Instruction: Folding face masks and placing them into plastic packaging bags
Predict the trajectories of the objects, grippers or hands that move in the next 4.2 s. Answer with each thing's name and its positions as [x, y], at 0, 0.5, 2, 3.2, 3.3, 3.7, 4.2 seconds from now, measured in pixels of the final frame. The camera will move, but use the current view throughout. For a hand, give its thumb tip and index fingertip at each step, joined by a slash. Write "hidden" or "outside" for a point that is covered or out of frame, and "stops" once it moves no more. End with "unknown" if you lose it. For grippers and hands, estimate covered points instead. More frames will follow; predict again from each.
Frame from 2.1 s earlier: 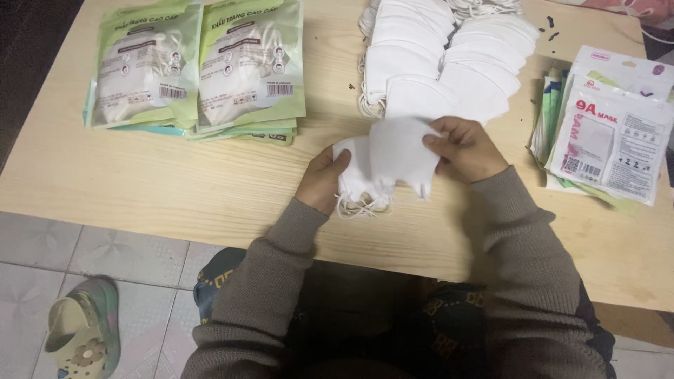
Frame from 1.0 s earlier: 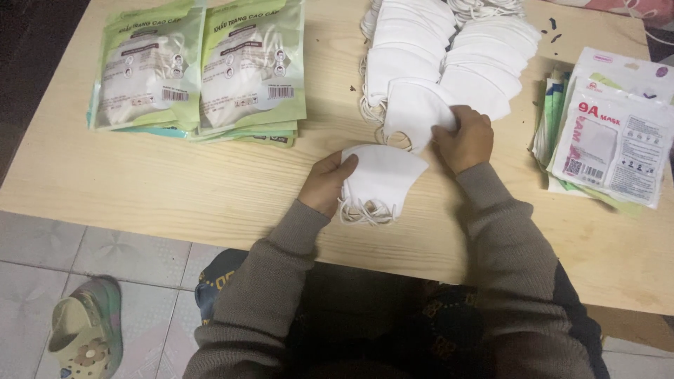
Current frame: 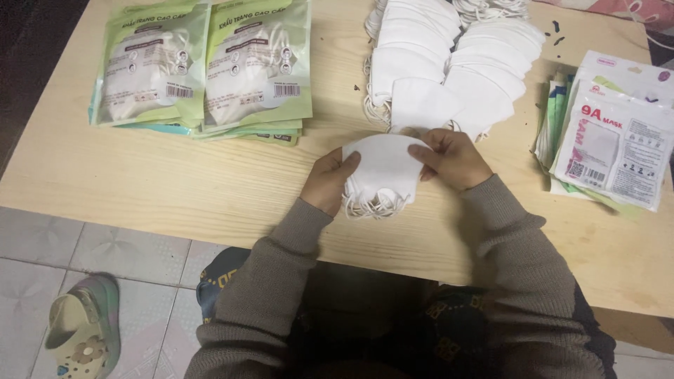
white folded mask: [423, 104] [422, 104] [390, 172] hidden hidden hidden hidden
white folded mask: hidden [489, 85] [469, 100] [402, 163] [399, 165] [430, 144] [387, 171]
left hand: [360, 150]/[364, 145] [365, 150]/[366, 143] [366, 155]/[368, 146] [365, 144]/[369, 142] [367, 147]/[369, 143] [364, 148]/[366, 144] [370, 162]/[356, 134]
right hand: [414, 149]/[418, 150] [438, 121]/[459, 84] [479, 121]/[510, 91] [426, 155]/[428, 148] [423, 157]/[425, 149] [453, 139]/[453, 135] [414, 157]/[418, 152]

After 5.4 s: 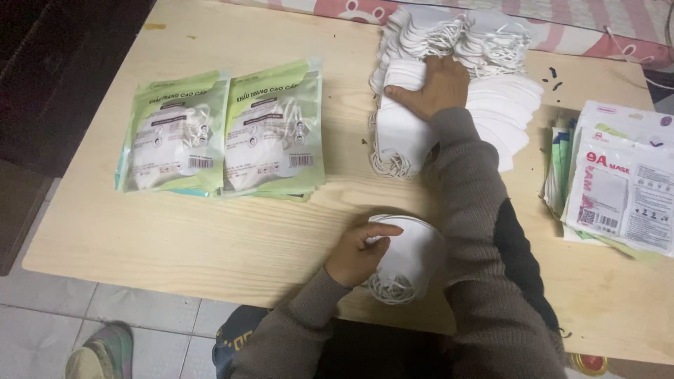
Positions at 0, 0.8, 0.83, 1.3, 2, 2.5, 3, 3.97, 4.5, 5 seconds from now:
small stack of white masks: [404, 258] [406, 258] [406, 259] [416, 269] [407, 263] [405, 256] [405, 255] stops
long bundle of white masks: [405, 116] [428, 88] [437, 94] [482, 194] [509, 218] [508, 210] stops
white folded mask: hidden hidden hidden hidden hidden [463, 209] [469, 211] [413, 248] hidden hidden
white folded mask: hidden hidden hidden hidden hidden hidden hidden hidden [467, 211] [475, 229]
left hand: [387, 239]/[400, 233] [389, 241]/[403, 236] [388, 241]/[403, 236] [398, 251]/[413, 243] [388, 246]/[399, 243] [387, 239]/[402, 237] [386, 238]/[401, 233] [391, 229]/[392, 228] [386, 228]/[385, 219] [387, 223]/[392, 215]
right hand: [386, 90]/[426, 69] [426, 88]/[456, 34] [437, 90]/[468, 34] [477, 189]/[488, 129] [453, 212]/[474, 183] [470, 210]/[486, 193] [485, 200]/[495, 192] [450, 219]/[454, 208] [477, 218]/[499, 190] [495, 213]/[506, 210]

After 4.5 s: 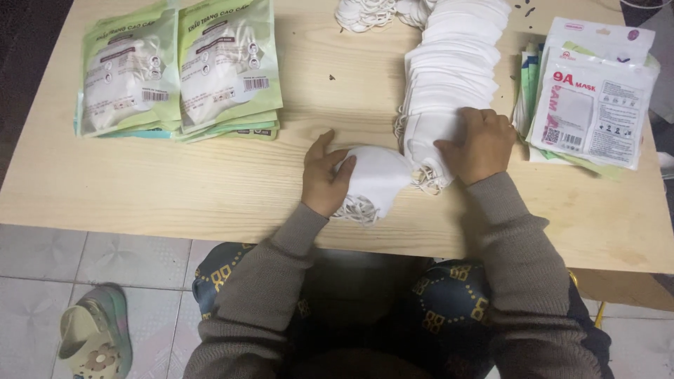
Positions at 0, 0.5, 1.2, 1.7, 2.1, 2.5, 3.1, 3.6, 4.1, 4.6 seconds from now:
white folded mask: [434, 140] [435, 149] [382, 177] [385, 177] hidden hidden hidden hidden hidden hidden
white folded mask: hidden hidden [446, 126] [432, 141] [435, 142] [429, 148] [386, 179] [386, 177] hidden hidden
white folded mask: hidden hidden hidden hidden hidden hidden [447, 128] [431, 143] [434, 145] [406, 177]
left hand: [351, 157]/[351, 151] [351, 152]/[357, 145] [358, 156]/[367, 150] [352, 152]/[361, 146] [353, 152]/[361, 147] stops
right hand: [443, 146]/[463, 115] [454, 129]/[464, 125] [395, 155]/[401, 147] [448, 141]/[460, 122] [464, 127]/[463, 122] [463, 128]/[468, 122] [407, 156]/[407, 149] [445, 147]/[461, 121] [456, 130]/[466, 124] [419, 152]/[424, 145]

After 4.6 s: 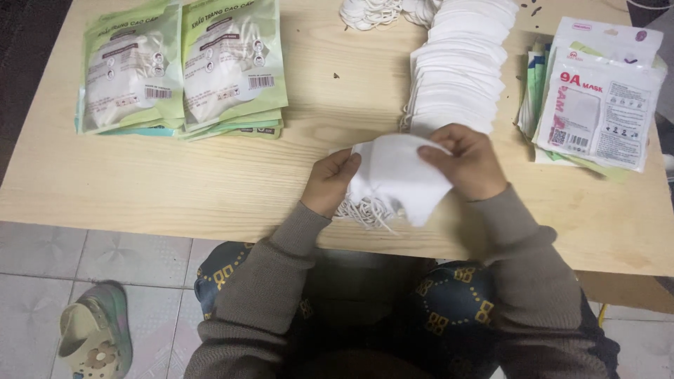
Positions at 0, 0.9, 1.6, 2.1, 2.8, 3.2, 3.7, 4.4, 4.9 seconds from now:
small stack of white masks: [366, 185] [380, 184] [381, 185] [369, 186] [367, 187] [364, 187] [376, 183] stops
white folded mask: [409, 176] [392, 180] hidden hidden hidden hidden hidden hidden hidden
white folded mask: hidden [433, 138] [460, 121] [402, 168] [394, 167] [394, 177] [382, 176] hidden hidden
right hand: [422, 151]/[427, 144] [451, 138]/[464, 119] [482, 119]/[499, 115] [409, 156]/[409, 142] [409, 148]/[409, 143] [409, 153]/[406, 153] [406, 149]/[404, 145] [463, 127]/[469, 119] [479, 114]/[476, 113]

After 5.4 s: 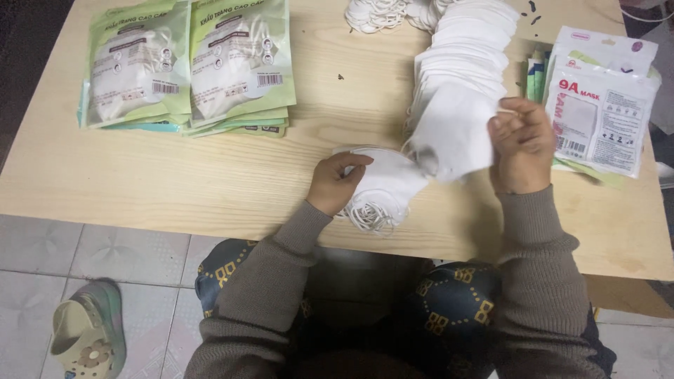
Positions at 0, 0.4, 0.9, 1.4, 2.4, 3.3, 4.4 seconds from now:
white folded mask: [453, 133] [389, 175] [417, 164] [389, 181] [395, 176] hidden hidden
white folded mask: hidden hidden hidden [457, 125] [470, 126] [403, 182] [440, 166]
left hand: [362, 166]/[371, 161] [355, 149]/[368, 159] [354, 153]/[362, 158] [366, 153]/[375, 158] [365, 162]/[372, 151] [372, 163]/[379, 156] [360, 156]/[370, 145]
right hand: [490, 120]/[505, 106] [408, 154]/[406, 140] [438, 141]/[435, 130] [410, 154]/[403, 144] [501, 117]/[509, 121] [415, 155]/[419, 151] [459, 147]/[464, 134]

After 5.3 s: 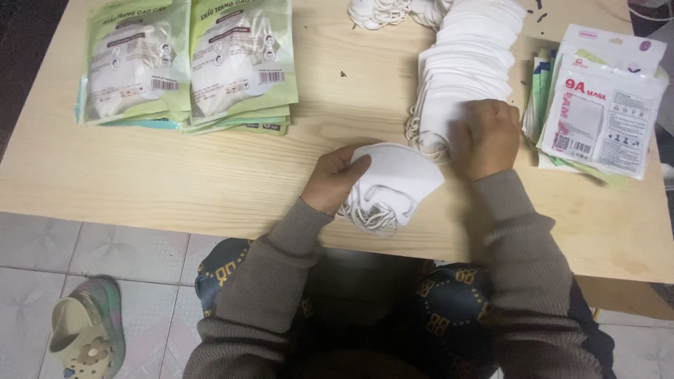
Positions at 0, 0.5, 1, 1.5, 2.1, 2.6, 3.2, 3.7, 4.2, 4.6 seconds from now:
white folded mask: [442, 119] [444, 123] [429, 164] [396, 178] [399, 179] hidden hidden hidden hidden hidden
white folded mask: hidden hidden hidden [455, 113] [443, 114] [464, 122] [396, 179] [397, 180] hidden hidden
white folded mask: hidden hidden hidden hidden hidden hidden [459, 109] [445, 113] [462, 136] [404, 179]
left hand: [371, 152]/[376, 143] [369, 153]/[374, 143] [370, 155]/[376, 146] [367, 152]/[375, 148] [370, 156]/[376, 149] [367, 166]/[366, 137] [369, 156]/[372, 154] [369, 157]/[371, 156] [366, 158]/[376, 157] [367, 151]/[376, 156]
right hand: [465, 123]/[470, 111] [463, 120]/[470, 120] [436, 157]/[442, 133] [403, 171]/[409, 155] [461, 117]/[476, 94] [483, 113]/[495, 107] [401, 157]/[405, 149] [465, 110]/[472, 102] [472, 123]/[478, 116] [404, 166]/[406, 161]

